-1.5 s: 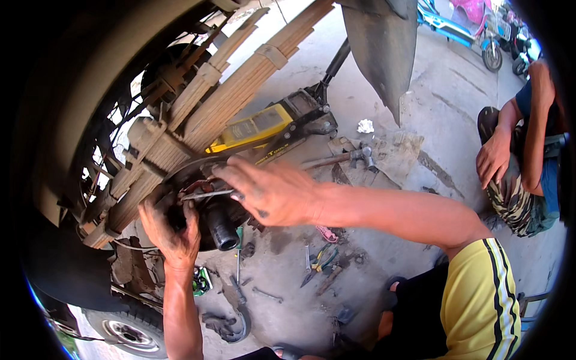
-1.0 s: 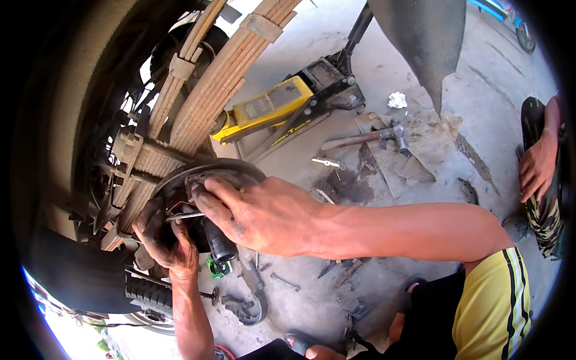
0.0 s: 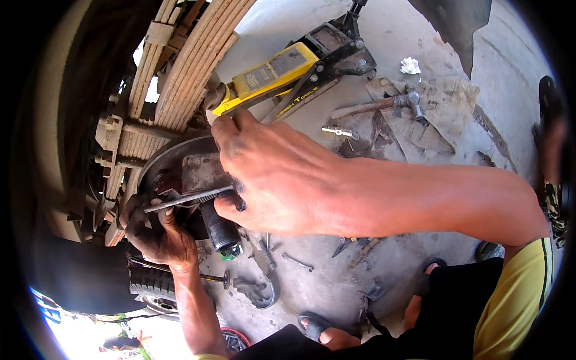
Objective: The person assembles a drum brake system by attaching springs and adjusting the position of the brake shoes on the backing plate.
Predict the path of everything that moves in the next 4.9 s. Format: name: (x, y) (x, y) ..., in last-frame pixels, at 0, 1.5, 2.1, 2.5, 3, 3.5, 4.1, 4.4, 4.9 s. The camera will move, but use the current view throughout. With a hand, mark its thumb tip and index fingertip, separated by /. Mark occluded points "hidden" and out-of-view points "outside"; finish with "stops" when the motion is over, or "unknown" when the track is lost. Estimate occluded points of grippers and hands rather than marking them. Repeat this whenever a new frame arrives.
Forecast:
flat-blade screwdriver: (209, 193) (236, 171) (221, 190) (213, 196) (233, 175) (264, 145) (270, 129) (260, 125) (255, 121)
curved red-brown brake shoe: (205, 171) (205, 171) (205, 171) (205, 171) (205, 171) (231, 152) (224, 149) (230, 153) (231, 149)
coiled brake return spring: (205, 197) (205, 197) (205, 197) (205, 197) (205, 197) (219, 188) (219, 192) (221, 196) (217, 191)
left hand: (164, 201)/(146, 204) (154, 211)/(140, 210) (141, 225)/(133, 217) (143, 221)/(131, 216) (157, 209)/(155, 208) (171, 195)/(161, 193) (165, 196)/(158, 186) (162, 196)/(156, 187) (151, 195)/(148, 189)
right hand: (229, 195)/(237, 133) (251, 190)/(248, 132) (243, 196)/(241, 142) (251, 192)/(232, 136) (254, 186)/(238, 132) (266, 164)/(233, 128) (258, 162)/(242, 128) (253, 160)/(233, 127) (249, 151)/(228, 126)

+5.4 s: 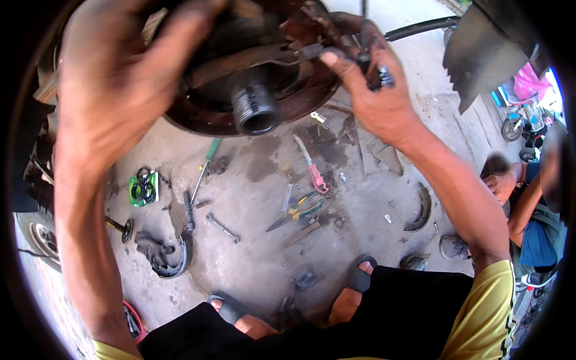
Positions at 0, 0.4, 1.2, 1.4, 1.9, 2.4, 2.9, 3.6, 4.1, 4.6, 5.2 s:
flat-blade screwdriver: (364, 31) (348, 38) (354, 55) (358, 50) (367, 53) (358, 59) (348, 64) (333, 61) (328, 72) (300, 86) (290, 90)
curved red-brown brake shoe with lever: hidden (181, 45) (179, 53) (177, 51) (178, 55) (178, 63) (179, 60) (177, 61) (177, 62) (175, 64) (180, 51)
curved red-brown brake shoe: (324, 29) (319, 35) (321, 39) (320, 36) (326, 40) (320, 42) (313, 39) (307, 32) (308, 35) (300, 39) (302, 36)
coiled brake return spring: (310, 52) (307, 55) (309, 60) (310, 59) (314, 61) (310, 62) (304, 61) (304, 51) (303, 54) (296, 49) (288, 50)
flat metal brake strut: (243, 61) (243, 61) (243, 61) (243, 61) (243, 61) (243, 61) (243, 61) (243, 61) (243, 61) (263, 56) (266, 49)
left hand: (197, 15)/outside (181, 117)/(188, 103) (198, 94)/(199, 83) (197, 90)/(199, 80) (197, 95)/(200, 83) (195, 99)/(198, 85) (205, 96)/(207, 84) (218, 93)/(221, 79) (218, 101)/(227, 77) (217, 91)/(225, 72) (232, 81)/(227, 70)
right hand: (326, 58)/(328, 34) (323, 62)/(330, 25) (327, 70)/(334, 29) (328, 69)/(333, 34) (332, 71)/(333, 37) (327, 74)/(331, 34) (323, 69)/(325, 27) (318, 68)/(309, 15) (316, 78)/(306, 13) (310, 65)/(289, 26) (302, 63)/(283, 41)

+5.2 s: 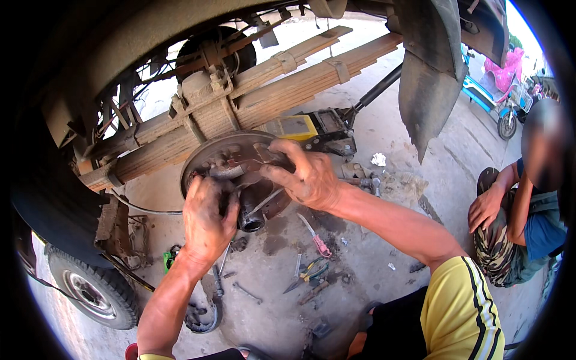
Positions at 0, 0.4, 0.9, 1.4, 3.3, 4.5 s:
flat-blade screwdriver: (270, 197) (265, 194) (262, 196) (255, 193) (273, 194) (274, 199)
left hand: (234, 195)/(229, 189) (228, 186)/(221, 179) (220, 179)/(211, 178) (219, 179)/(210, 178) (231, 185)/(220, 183) (221, 183)/(209, 185)
right hand: (277, 174)/(258, 167) (276, 171)/(266, 165) (277, 179)/(258, 160) (262, 186)/(247, 157) (264, 182)/(249, 146) (265, 178)/(252, 154)

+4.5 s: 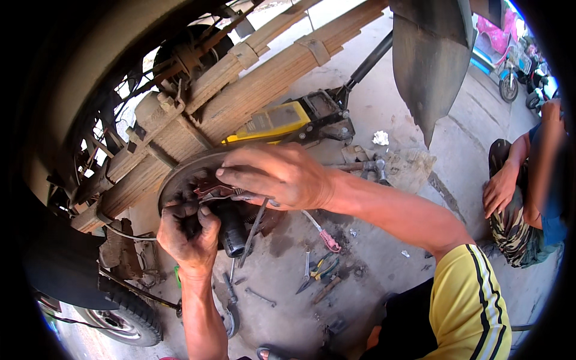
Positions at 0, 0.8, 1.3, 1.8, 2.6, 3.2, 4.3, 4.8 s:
flat-blade screwdriver: (258, 219) (242, 221) (254, 224) (257, 228) (261, 190) (248, 190) (222, 185) (217, 187)
curved red-brown brake shoe: (234, 178) hidden hidden hidden (247, 166) (247, 166) hidden hidden
left hand: (202, 205)/(191, 210) (196, 208)/(184, 215) (203, 204)/(179, 195) (201, 201)/(177, 201) (218, 189)/(199, 198) (219, 193)/(202, 203) (239, 192)/(191, 187) (240, 195)/(182, 179)
right hand: (247, 194)/(223, 174) (234, 186)/(221, 172) (232, 186)/(223, 175) (234, 186)/(223, 179) (282, 201)/(277, 186) (267, 203)/(272, 190) (253, 190)/(245, 175) (252, 192)/(249, 179)

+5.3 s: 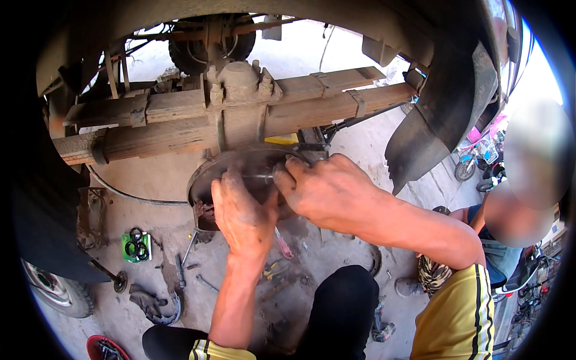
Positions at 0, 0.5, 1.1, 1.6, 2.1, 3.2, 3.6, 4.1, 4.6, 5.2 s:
flat-blade screwdriver: (266, 176) (269, 178) (277, 181) (274, 182) (281, 182) hidden hidden hidden hidden (293, 193)
curved red-brown brake shoe with lever: (205, 214) (210, 217) (211, 216) (210, 221) (209, 229) (217, 244) stops
left hand: (270, 189)/(239, 161) (269, 177)/(230, 162) (270, 186)/(233, 167) (276, 188)/(236, 159) (283, 187)/(243, 158) (291, 183)/(265, 163) (284, 174)/(257, 152) (281, 172)/(247, 149) (270, 175)/(229, 156) (216, 198)/(215, 176)
right hand: (302, 193)/(299, 183) (307, 194)/(299, 178) (326, 203)/(313, 187) (325, 208)/(325, 206) (334, 213)/(333, 208) (301, 223)/(299, 212) (292, 202)/(287, 192) (294, 182)/(290, 168) (297, 151)/(298, 134) (304, 217)/(301, 211)

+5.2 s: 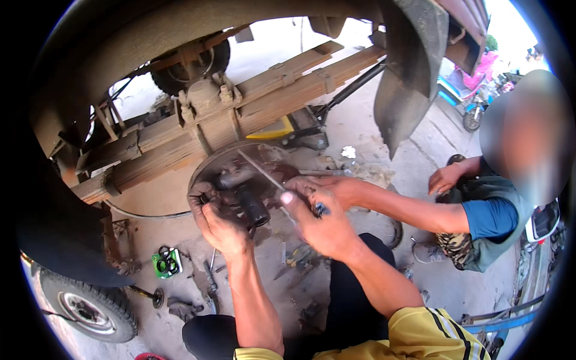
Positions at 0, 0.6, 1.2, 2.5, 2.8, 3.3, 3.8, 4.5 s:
flat-blade screwdriver: (272, 179) (255, 192) (253, 188) (285, 153) (228, 147) (228, 152) (240, 149) (298, 195)
left hand: (211, 200)/(206, 182) (220, 188)/(205, 175) (244, 181)/(208, 173) (218, 184)/(213, 181) (223, 185)/(222, 178) (209, 183)/(203, 177) (211, 175)/(204, 177) (279, 270)/(272, 246)
right hand: (286, 198)/(285, 194) (264, 204)/(262, 200) (264, 202)/(265, 197) (276, 174)/(283, 177) (231, 172)/(236, 165) (235, 170)/(235, 163) (235, 169)/(237, 159) (298, 203)/(302, 201)

